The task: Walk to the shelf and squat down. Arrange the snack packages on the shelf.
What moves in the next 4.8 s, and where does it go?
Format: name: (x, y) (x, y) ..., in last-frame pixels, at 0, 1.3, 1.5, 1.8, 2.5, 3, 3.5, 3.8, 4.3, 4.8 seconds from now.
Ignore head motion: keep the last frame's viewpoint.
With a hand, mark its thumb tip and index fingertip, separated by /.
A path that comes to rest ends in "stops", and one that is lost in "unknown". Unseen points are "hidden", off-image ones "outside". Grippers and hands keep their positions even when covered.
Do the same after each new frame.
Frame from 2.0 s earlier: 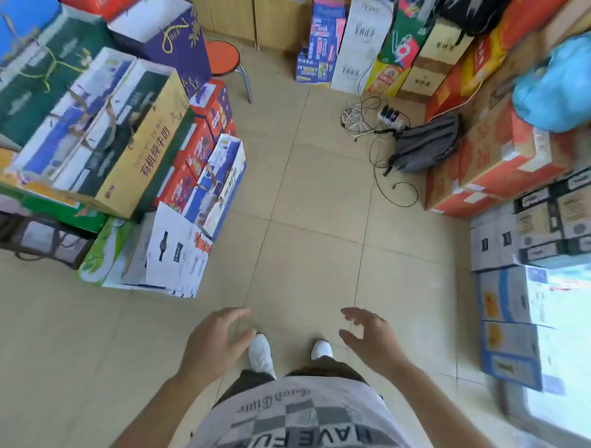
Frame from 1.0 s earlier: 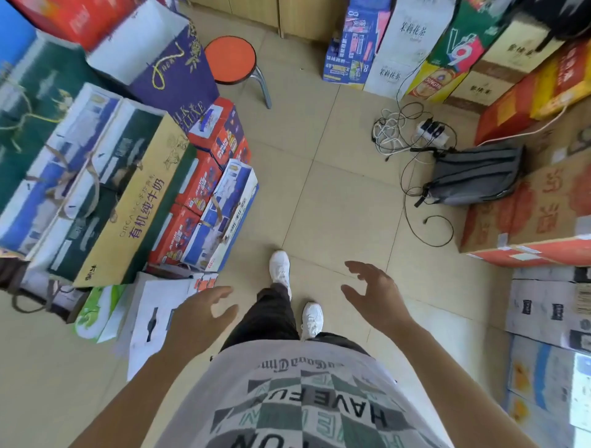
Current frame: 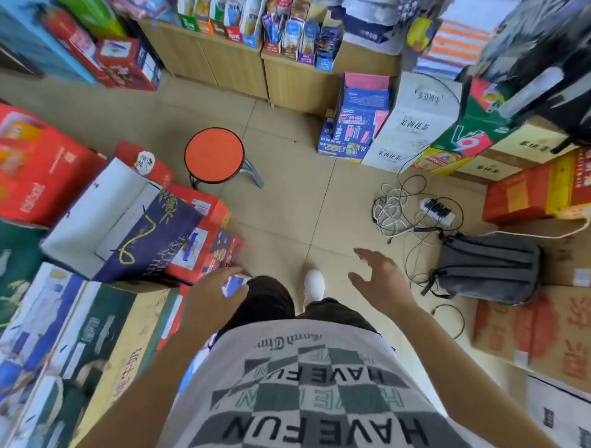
left hand: (244, 288)/(244, 275) (213, 28)/(211, 23) (200, 2)/(198, 1) outside (210, 13)/outside (226, 25)/(223, 26) (225, 21)/(224, 12) (232, 7)/outside (220, 11)/(224, 9) (225, 7)/outside
right hand: (353, 275)/(358, 252) outside outside outside outside (244, 29)/(247, 33) (254, 44)/(250, 36) (252, 46)/(249, 36) (239, 28)/(242, 14) (236, 8)/(238, 10)

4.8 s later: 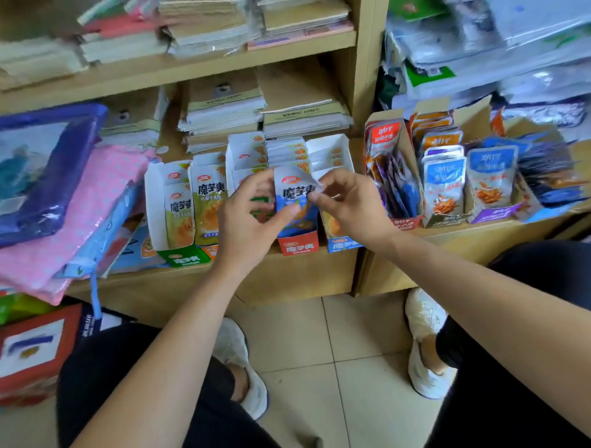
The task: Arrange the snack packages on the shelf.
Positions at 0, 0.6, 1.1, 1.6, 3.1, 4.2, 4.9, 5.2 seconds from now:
blue konjac snack packet: (295, 199) (387, 163) (380, 172) (375, 174) (409, 186) (409, 185) (413, 178) (406, 173)
blue konjac snack packet: hidden (295, 200) (297, 210) (294, 179) (404, 182) (406, 177) (415, 164) (407, 158)
bunch of olive-yellow snack packets: (333, 200) (333, 200) (333, 200) (333, 200) (339, 218) (337, 229) (337, 209) (340, 217)
left hand: (293, 205)/(281, 171) (281, 173)/(272, 163) (294, 197)/(293, 190) (260, 159)/(260, 155) (355, 215)/(345, 205) (352, 217)/(347, 215) (345, 202)/(337, 169) (344, 218)/(348, 198)
right hand: (313, 194)/(321, 195) (397, 167)/(404, 162) (388, 162)/(389, 172) (384, 162)/(381, 169) (400, 181)/(409, 170) (399, 182)/(409, 178) (402, 177)/(413, 166) (399, 173)/(407, 162)

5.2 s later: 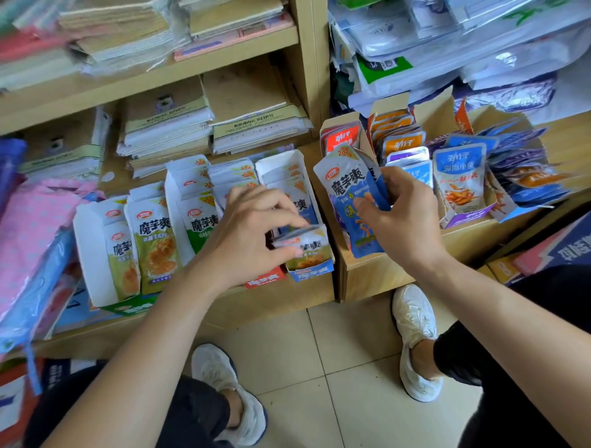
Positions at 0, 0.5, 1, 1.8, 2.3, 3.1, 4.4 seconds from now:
blue konjac snack packet: (365, 192) (359, 156) (302, 211) hidden hidden hidden hidden
blue konjac snack packet: (351, 197) (346, 160) (305, 218) stops
bunch of olive-yellow snack packets: (303, 242) (299, 281) (297, 282) (281, 253) (230, 222) (296, 223) (316, 227)
red konjac snack packet: hidden hidden hidden hidden (254, 181) hidden (236, 230)
orange konjac snack packet: hidden hidden hidden hidden (260, 206) hidden (280, 227)
left hand: (302, 250)/(305, 227) (293, 269)/(304, 264) (294, 271)/(300, 261) (274, 251)/(266, 232) (189, 215)/(187, 209) (269, 216)/(261, 183) (244, 222)/(237, 197)
right hand: (357, 193)/(364, 181) (346, 164)/(362, 159) (313, 199)/(316, 172) (328, 255)/(322, 219) (336, 239)/(332, 216) (305, 243)/(317, 209) (311, 234)/(302, 219)

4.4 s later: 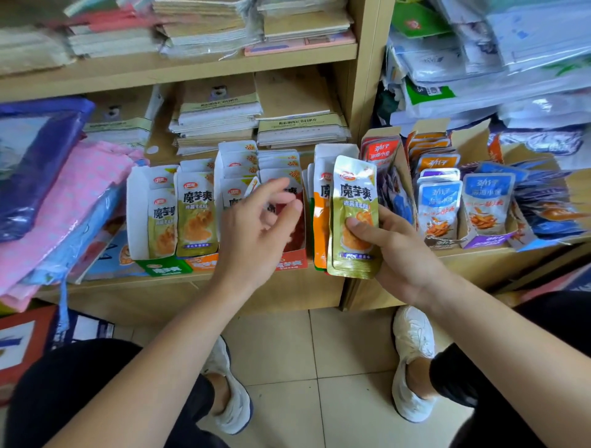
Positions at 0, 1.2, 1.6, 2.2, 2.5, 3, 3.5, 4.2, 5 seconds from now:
bunch of olive-yellow snack packets: (354, 218) (362, 212) (317, 228) (225, 250) (216, 230) (251, 184) (264, 189) (258, 198) (263, 197)
red konjac snack packet: (282, 208) (277, 213) (256, 216) (222, 220) stops
orange konjac snack packet: (323, 211) (325, 204) (265, 216) (173, 256) (143, 260) (117, 209) (196, 208) hidden hidden
green konjac snack packet: hidden hidden hidden hidden hidden (47, 199) (149, 201) (185, 200) (112, 215)
left hand: (294, 200)/(289, 178) (283, 207)/(269, 177) (287, 244)/(288, 229) (183, 258)/(182, 245) (143, 260)/(140, 253) (122, 218)/(80, 207) (197, 211)/(179, 210) (211, 214)/(203, 218) (118, 213)/(113, 227)
right hand: (348, 223)/(339, 210) (354, 217)/(353, 206) (309, 233)/(304, 220) (221, 254)/(219, 244) (209, 237)/(211, 232) (241, 190)/(254, 191) (256, 194)/(261, 189) (251, 202)/(256, 200) (258, 205)/(261, 201)

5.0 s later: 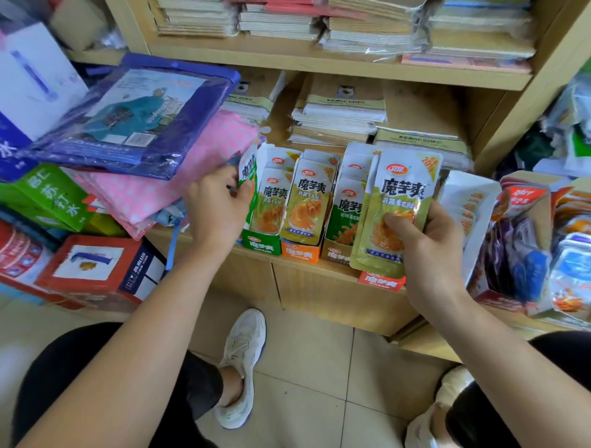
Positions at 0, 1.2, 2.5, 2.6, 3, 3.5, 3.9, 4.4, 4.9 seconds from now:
bunch of olive-yellow snack packets: (397, 209) (379, 215) (397, 203) (399, 201) (440, 201) (450, 202) (431, 222) (441, 220) (449, 219)
olive-yellow konjac snack packet: (307, 200) (307, 200) (341, 193) (350, 191) hidden hidden hidden hidden hidden
green konjac snack packet: (346, 213) (346, 213) (346, 213) (346, 213) (346, 213) (351, 217) (344, 232) (350, 228) (353, 224)
left hand: (248, 182)/(239, 193) (352, 228)/(353, 219) (330, 195)/(334, 195) (340, 203)/(346, 206) (344, 202)/(354, 173) (358, 200)/(360, 193) (332, 226)/(339, 222) (354, 241)/(371, 178) (374, 218)/(368, 169)
right hand: (390, 215)/(391, 212) (377, 220)/(373, 212) (389, 205)/(390, 198) (392, 205)/(396, 192) (432, 198)/(440, 204) (440, 204)/(453, 201) (421, 222)/(444, 221) (434, 219)/(454, 216) (438, 218)/(458, 209)

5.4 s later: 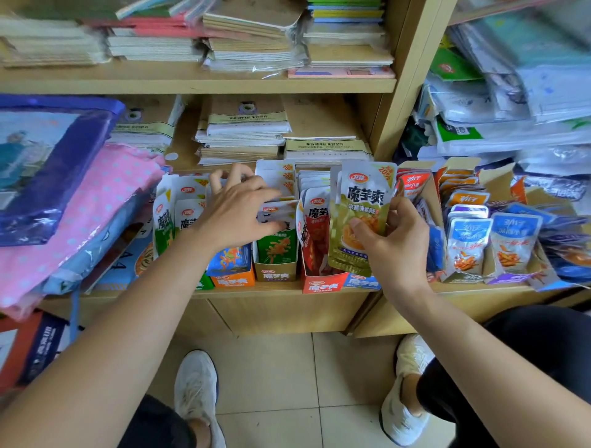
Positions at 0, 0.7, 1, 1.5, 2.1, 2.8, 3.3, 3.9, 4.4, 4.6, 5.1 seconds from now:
bunch of olive-yellow snack packets: (362, 217) (359, 216) (363, 213) (282, 165) (285, 198) (275, 226) (278, 211) (278, 211) (278, 211) (278, 211) hidden
green konjac snack packet: (276, 235) (270, 249) (270, 251) (265, 256) (183, 262) (187, 255) (211, 245) (325, 294) (365, 289) (364, 274) (265, 241)
bunch of orange, red and green snack packets: hidden hidden (275, 245) (272, 249) (217, 243) (217, 240) (245, 228) (320, 318) (339, 321) (319, 313) (152, 299)
left hand: (285, 227)/(277, 195) (280, 218)/(285, 217) (285, 271)/(290, 244) (260, 262)/(275, 257) (172, 216)/(175, 199) (173, 215)/(172, 201) (180, 202)/(177, 182) (303, 245)/(298, 251) (342, 315)/(331, 277) (313, 308)/(304, 280) (145, 294)/(123, 278)
right hand: (353, 217)/(370, 208) (351, 216)/(367, 209) (356, 214)/(371, 204) (276, 160)/(288, 156) (280, 197)/(298, 185) (309, 200)/(300, 194) (276, 221)/(284, 187) (335, 317)/(328, 275) (367, 311)/(352, 295) (361, 293)/(349, 287) (270, 264)/(274, 277)

